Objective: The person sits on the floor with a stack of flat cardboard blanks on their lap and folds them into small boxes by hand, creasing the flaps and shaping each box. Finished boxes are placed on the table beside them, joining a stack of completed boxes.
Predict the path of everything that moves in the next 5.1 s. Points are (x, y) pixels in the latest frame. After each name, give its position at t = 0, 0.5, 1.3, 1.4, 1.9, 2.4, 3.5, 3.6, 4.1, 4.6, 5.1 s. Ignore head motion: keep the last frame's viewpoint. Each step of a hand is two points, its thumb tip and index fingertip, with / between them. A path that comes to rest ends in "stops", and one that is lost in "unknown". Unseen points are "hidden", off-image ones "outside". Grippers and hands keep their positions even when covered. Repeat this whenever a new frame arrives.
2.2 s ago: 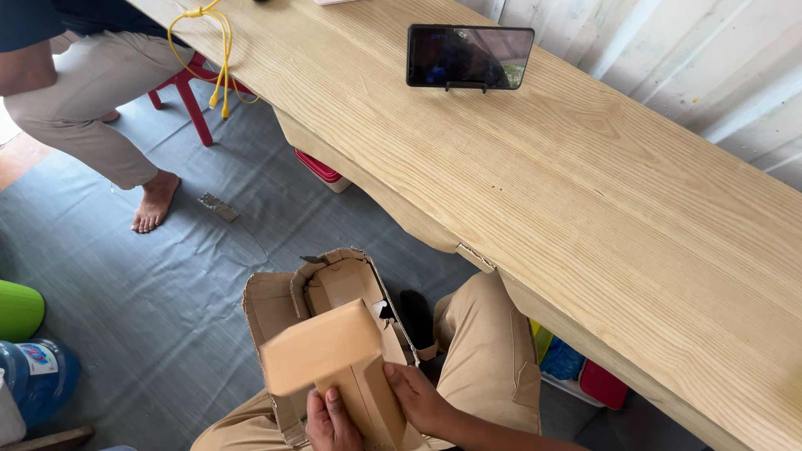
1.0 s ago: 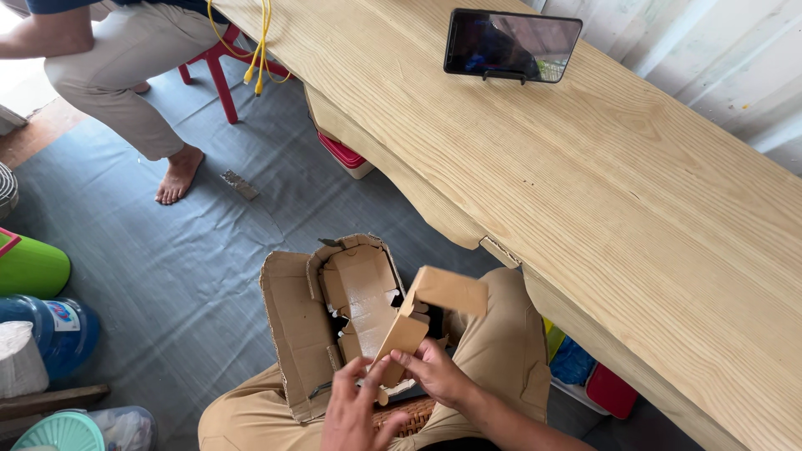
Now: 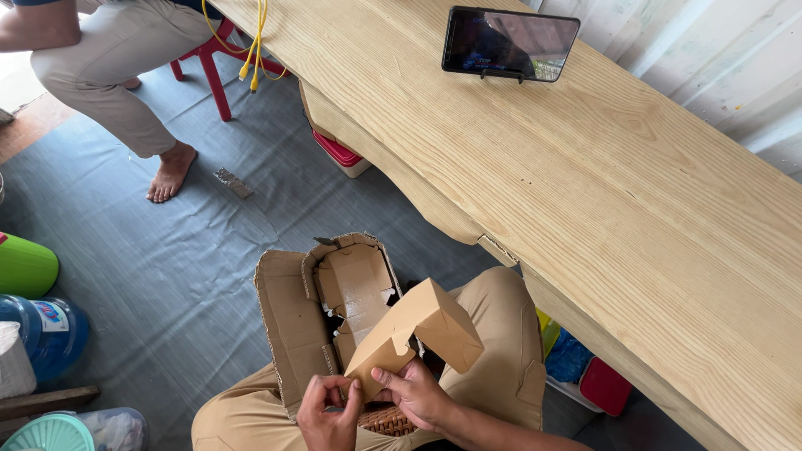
brown cardboard clamshell box: (411, 333) (413, 335) (401, 327) (400, 334) (395, 363) (373, 349) (397, 392) stops
left hand: (356, 381)/(346, 385) (357, 380)/(348, 385) (361, 378)/(352, 378) (361, 379)/(344, 372) (323, 426)/(341, 373) (372, 389)/(340, 356) (385, 441)/(384, 424) (385, 441)/(384, 426) (381, 431)/(382, 416) stops
right hand: (377, 370)/(369, 358) (376, 372)/(366, 360) (378, 370)/(366, 361) (377, 372)/(364, 362) (366, 387)/(348, 376) (402, 400)/(390, 386) (402, 420)/(397, 423) (402, 421)/(398, 424) (402, 417)/(398, 417) stops

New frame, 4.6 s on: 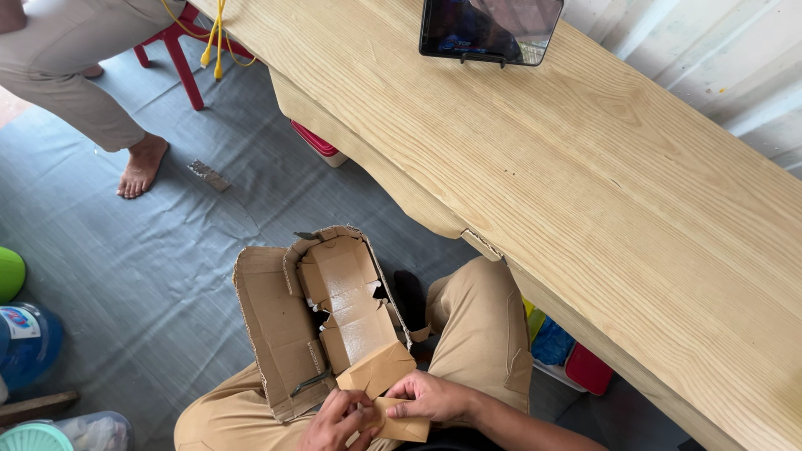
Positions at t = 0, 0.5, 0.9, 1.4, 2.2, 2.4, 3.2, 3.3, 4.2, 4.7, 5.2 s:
brown cardboard clamshell box: (383, 388) (383, 385) (383, 389) (383, 396) (387, 388) (386, 387) (388, 355) (387, 358) (381, 352) (388, 400) (378, 412)
left hand: (374, 430)/(374, 419) (374, 428)/(371, 417) (376, 431)/(372, 413) (379, 436)/(373, 418) (385, 421)/(359, 371) (386, 413)/(353, 353) (403, 412)/(337, 340) (394, 416)/(330, 336) (332, 386)/(307, 353) (347, 424)/(338, 374) (346, 432)/(344, 399)
right hand: (388, 416)/(383, 415) (388, 413)/(382, 410) (388, 412)/(378, 410) (386, 415)/(377, 416) (386, 415)/(382, 417) (386, 409)/(381, 415) (402, 333)/(373, 338) (402, 328)/(372, 334) (371, 426)/(358, 396) (374, 405)/(369, 402) (381, 405)/(384, 401)

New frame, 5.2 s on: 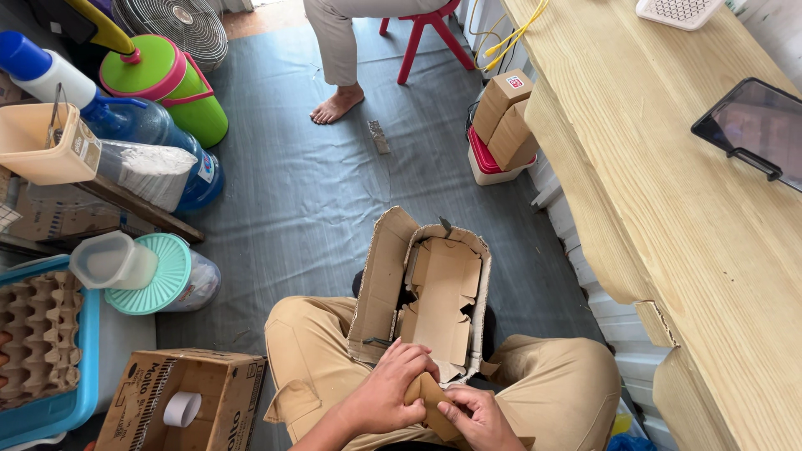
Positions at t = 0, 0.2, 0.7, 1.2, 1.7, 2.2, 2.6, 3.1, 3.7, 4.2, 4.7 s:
brown cardboard clamshell box: (444, 410) (444, 409) (447, 406) (480, 413) (479, 413) (479, 400) (476, 386) (476, 395) (477, 413) (472, 415) (483, 397)
left hand: (419, 405)/(431, 377) (421, 403)/(430, 370) (441, 405)/(423, 363) (448, 419)/(429, 384) (446, 423)/(428, 389) (421, 407)/(423, 390) (448, 385)/(440, 371) (433, 386)/(426, 373) (435, 428)/(435, 392) (440, 435)/(438, 400) (439, 408)/(435, 378)
right hand: (441, 406)/(443, 405) (444, 405)/(439, 403) (448, 402)/(437, 398) (446, 401)/(451, 414) (442, 403)/(446, 416) (439, 375)/(437, 380) (510, 326)/(503, 324) (516, 326)/(509, 316) (431, 426)/(417, 411) (438, 431)/(428, 411) unknown

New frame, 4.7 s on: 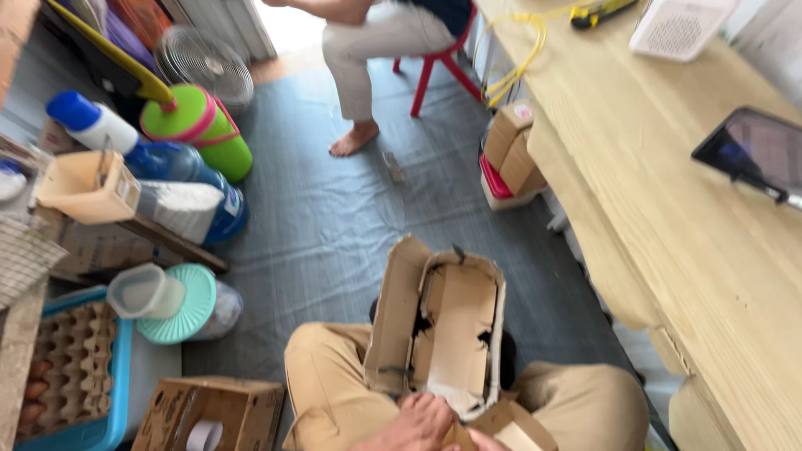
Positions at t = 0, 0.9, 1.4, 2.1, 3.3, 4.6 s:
brown cardboard clamshell box: (501, 428) outside (489, 442) (480, 411) (490, 370) (482, 400)
left hand: (457, 440)/(451, 409) outside/(438, 446) (456, 432)/(452, 419) (451, 421)/(460, 405) (466, 402)/(455, 398) (463, 432)/(457, 354)

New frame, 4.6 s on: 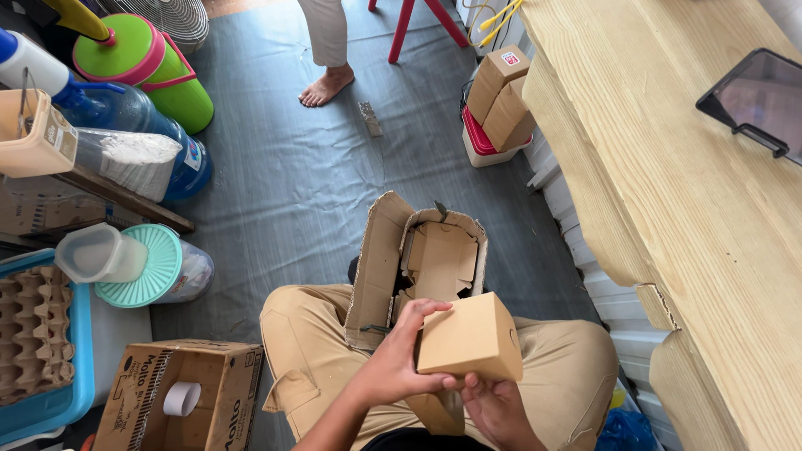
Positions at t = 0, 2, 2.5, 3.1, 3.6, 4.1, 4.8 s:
brown cardboard clamshell box: (464, 351) hidden hidden outside stops
flat die-cut cardboard blank: (441, 263) (441, 263) (441, 263) (441, 263) (441, 263) (444, 271) (435, 280)
right hand: (478, 374)/(467, 344) (486, 362)/(497, 347) (476, 349)/(482, 333) (478, 342)/(491, 327) (476, 331)/(479, 320) (471, 329)/(470, 319) (472, 319)/(470, 310)

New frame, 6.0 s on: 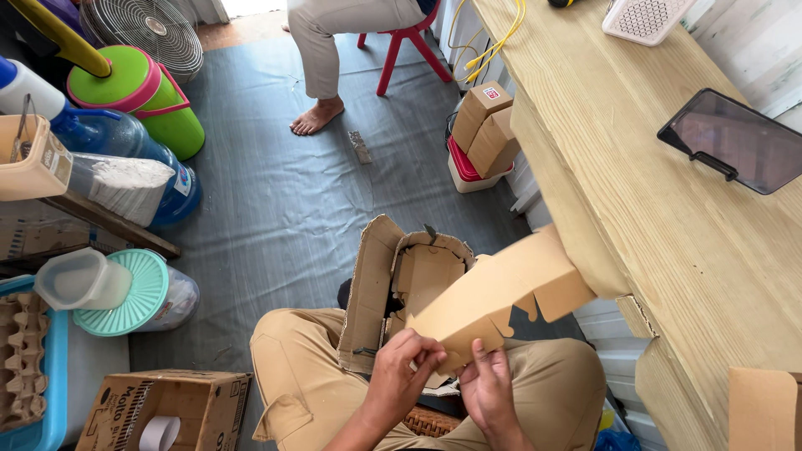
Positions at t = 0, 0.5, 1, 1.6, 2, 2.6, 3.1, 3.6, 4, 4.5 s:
flat die-cut cardboard blank: (499, 298) (533, 324) (534, 327) (518, 328) (526, 329) (534, 332) (518, 329) (444, 331) (470, 373) (464, 375)
left hand: (445, 355)/(438, 351) (444, 349)/(432, 345) (449, 347)/(438, 348) (452, 362)/(431, 306) (453, 357)/(450, 321) (460, 355)/(459, 332) (420, 386)/(436, 341) (449, 383)/(436, 342) (435, 429)/(448, 414) (434, 434)/(439, 423)
right hand: (480, 342)/(474, 328) (468, 351)/(460, 339) (471, 352)/(462, 339) (479, 364)/(469, 348) (479, 365)/(470, 347) (482, 363)/(474, 343) (468, 364)/(453, 348) (454, 409)/(446, 386) (444, 427)/(431, 424) (445, 421)/(429, 421)

